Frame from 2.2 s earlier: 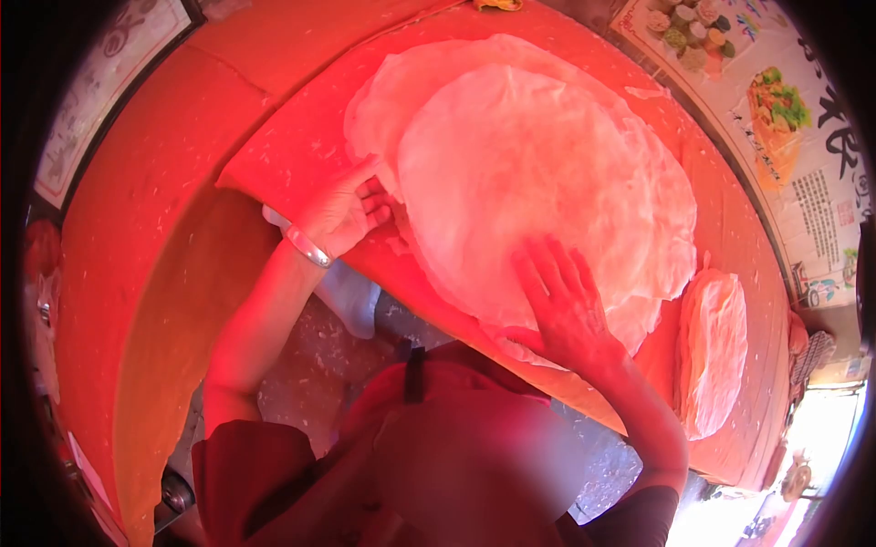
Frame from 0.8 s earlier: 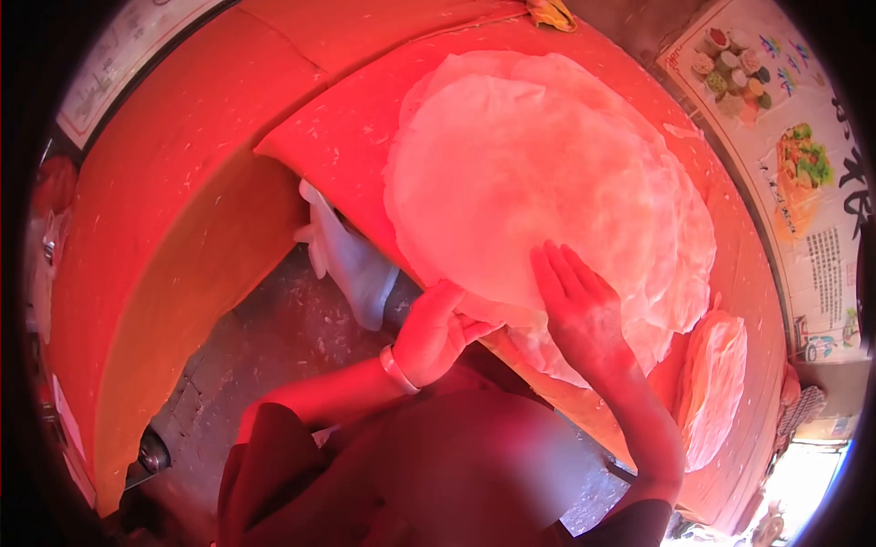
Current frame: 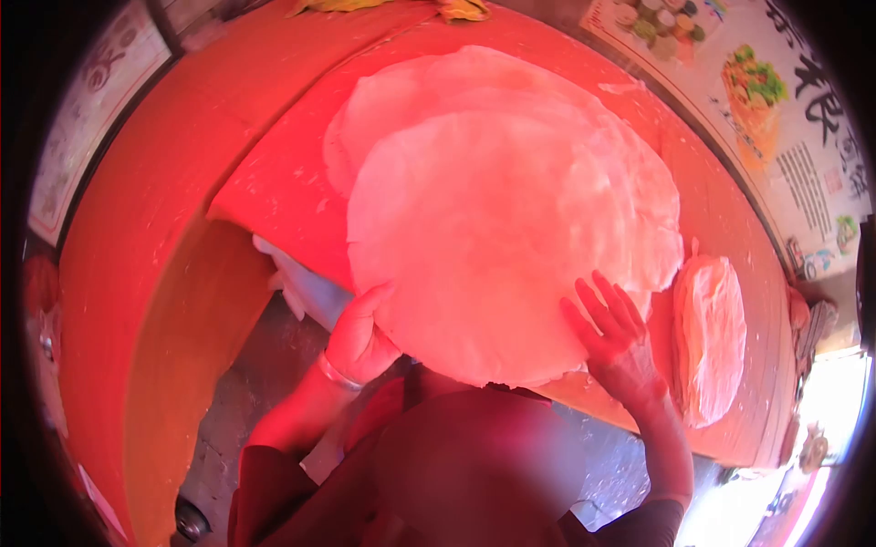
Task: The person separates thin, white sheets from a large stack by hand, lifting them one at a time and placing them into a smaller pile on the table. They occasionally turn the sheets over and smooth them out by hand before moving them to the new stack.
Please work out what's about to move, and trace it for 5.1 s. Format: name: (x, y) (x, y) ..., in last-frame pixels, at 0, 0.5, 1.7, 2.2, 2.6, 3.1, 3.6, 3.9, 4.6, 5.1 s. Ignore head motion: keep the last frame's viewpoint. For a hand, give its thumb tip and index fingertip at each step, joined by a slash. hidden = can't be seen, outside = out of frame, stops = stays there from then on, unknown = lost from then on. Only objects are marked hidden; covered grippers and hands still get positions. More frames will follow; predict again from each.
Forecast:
thin round white sheet: (482, 246) (526, 281) (760, 335) (718, 340) stops
thin round white sheet: hidden hidden hidden hidden hidden (583, 205) (529, 189) (531, 177) (605, 188) (643, 215)
left hand: (384, 282)/(411, 265) (450, 358)/(474, 340) (741, 273)/(743, 267) (694, 305)/(693, 287) (688, 351)/(697, 320) (632, 338)/(659, 297) (390, 202)/(396, 191) (418, 176)/(432, 166) (538, 198)/(542, 204) (564, 220)/(563, 226)
right hand: (589, 332)/(577, 300) (610, 367)/(584, 354) (781, 397)/(793, 388) (726, 404)/(732, 399) (699, 379)/(716, 371) (704, 378)/(713, 370) (497, 307)/(519, 243) (545, 258)/(537, 237) (652, 269)/(641, 238) (649, 308)/(658, 274)

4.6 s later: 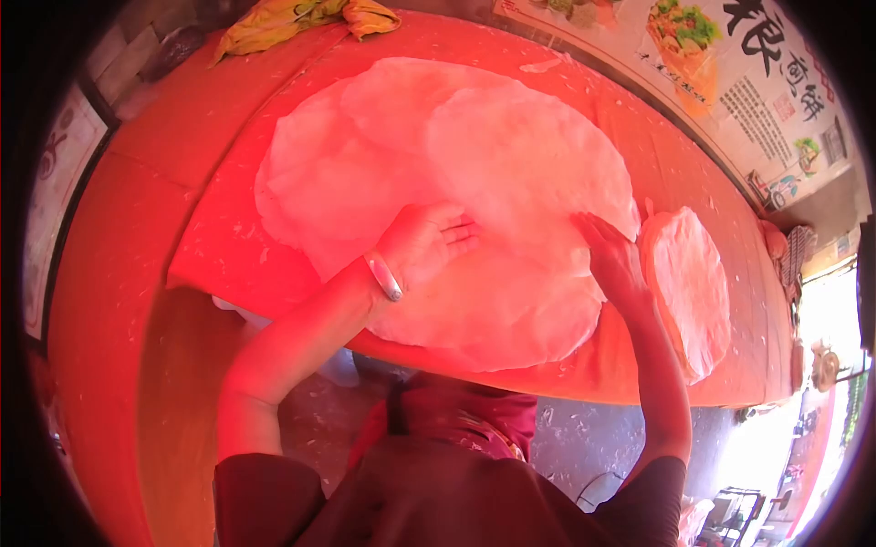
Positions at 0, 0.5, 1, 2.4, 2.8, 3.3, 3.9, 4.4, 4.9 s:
thin round white sheet: (527, 175) (575, 193) (551, 178) (538, 185) (515, 255) (583, 247) (698, 295) stops
left hand: (459, 203)/(466, 208) (490, 219)/(492, 224) (433, 172)/(430, 174) (467, 213)/(464, 217) (365, 285)/(374, 270) (399, 219)/(397, 214) (652, 246)/(652, 242) (672, 278)/(683, 249) (622, 232)/(618, 211)
right hand: (600, 243)/(580, 216) (607, 282)/(608, 247) (621, 237)/(606, 214) (507, 364)/(504, 319) (636, 296)/(598, 282) (676, 266)/(679, 236) (718, 359)/(721, 350) (727, 341)/(747, 337) (677, 333)/(689, 315)

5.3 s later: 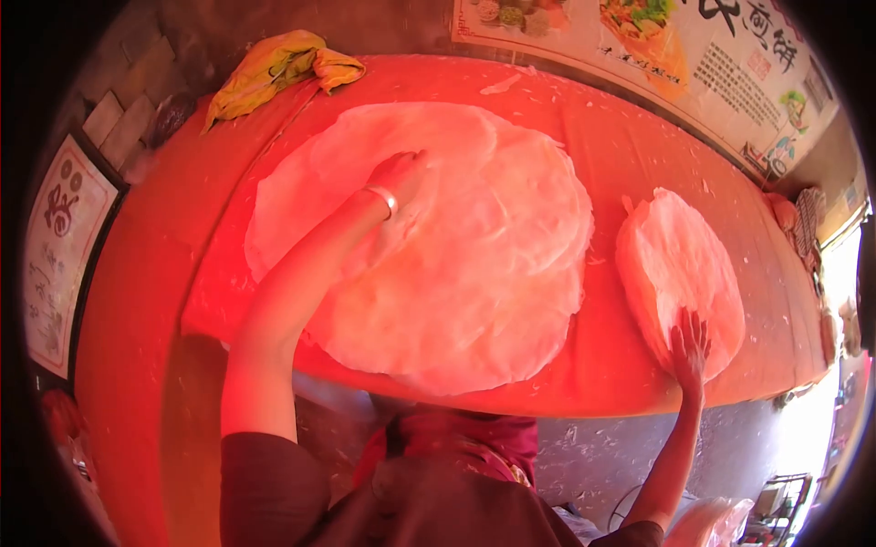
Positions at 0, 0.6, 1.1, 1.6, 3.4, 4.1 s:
thin round white sheet: (404, 157) (360, 210) (358, 206) (410, 313) (369, 264) (371, 191)
left hand: (425, 171)/(418, 156) (299, 281)/(311, 251) (302, 262)/(308, 243) (390, 314)/(380, 246) (214, 114)/(240, 106) (294, 273)/(290, 278)
right hand: (676, 332)/(686, 312) (676, 334)/(686, 313) (676, 332)/(686, 313) (645, 330)/(661, 292) (571, 311)/(565, 263) (540, 38)/(526, 29)

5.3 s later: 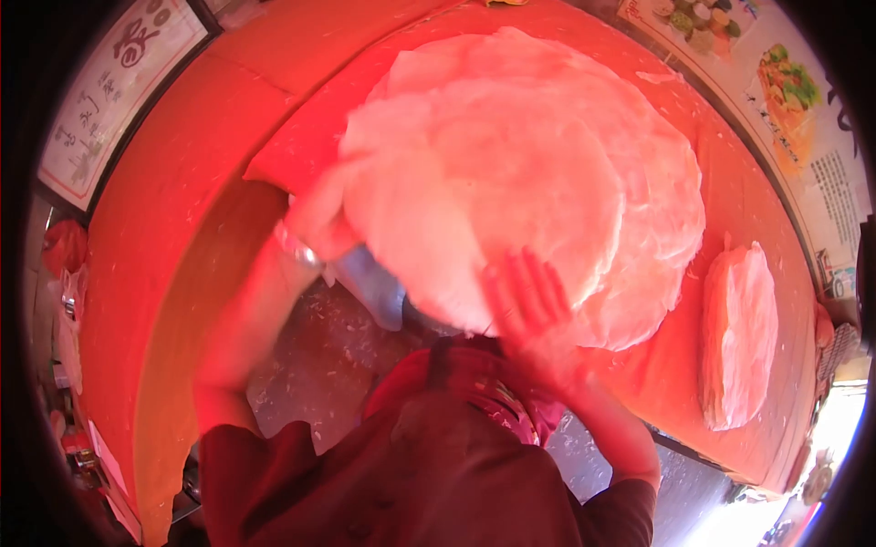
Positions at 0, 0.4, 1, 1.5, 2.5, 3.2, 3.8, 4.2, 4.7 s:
thin round white sheet: (482, 205) (505, 197) (534, 186) (554, 188) (753, 281) (750, 341) (748, 334) stops
thin round white sheet: hidden hidden hidden hidden hidden hidden (635, 175) (635, 175) (619, 161)

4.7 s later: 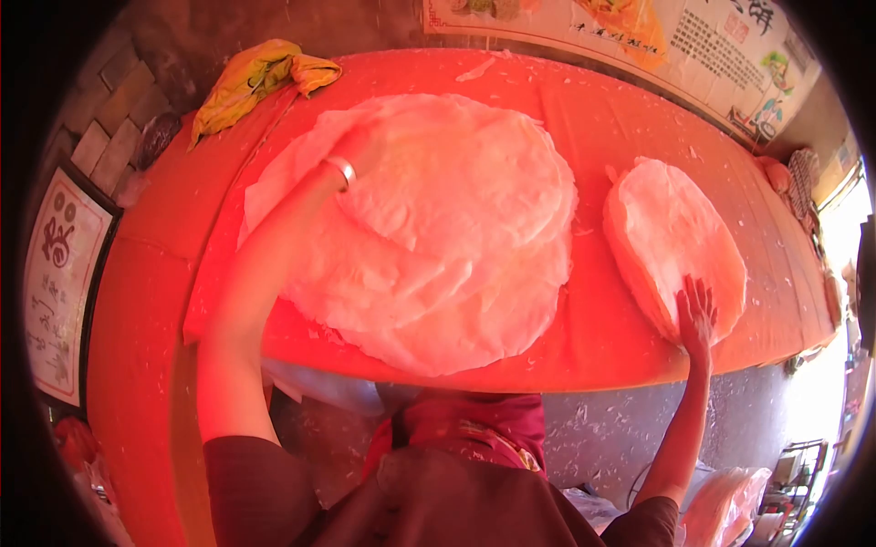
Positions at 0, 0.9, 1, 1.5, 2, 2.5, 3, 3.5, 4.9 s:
thin round white sheet: (452, 178) (429, 230) (424, 230) (427, 257) (436, 253) (442, 269) (420, 260) (411, 261) (372, 261)
left hand: (381, 136)/(381, 134) (337, 301)/(348, 286) (311, 305)/(328, 291) (366, 298)/(387, 277) (394, 304)/(396, 285) (358, 312)/(370, 294) (337, 302)/(365, 278) (380, 323)/(377, 306) (305, 325)/(336, 307)

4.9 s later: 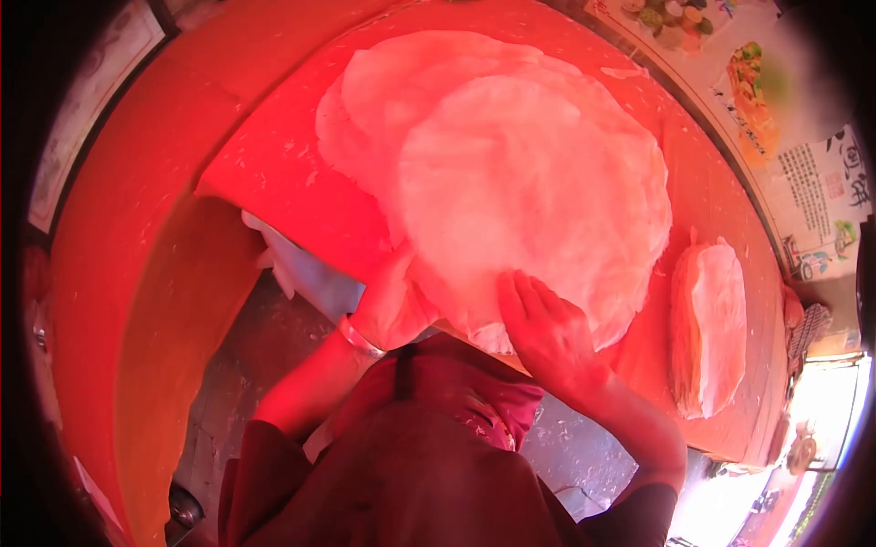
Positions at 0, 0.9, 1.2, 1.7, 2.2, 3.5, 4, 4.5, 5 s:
thin round white sheet: (523, 208) (524, 252) (518, 262) (719, 298) (718, 331) stops
left hand: (408, 239)/(459, 236) (410, 262)/(436, 243) (370, 271)/(401, 255) (661, 185)/(666, 175) (700, 285)/(702, 281) (696, 334)/(703, 297) (733, 317)/(748, 289) (718, 308)/(720, 276) (605, 227)/(606, 209)
right hand: (524, 311)/(516, 276) (622, 352)/(572, 329) (615, 323)/(611, 296) (791, 338)/(800, 310) (726, 400)/(731, 393) (706, 380)/(724, 378) unknown

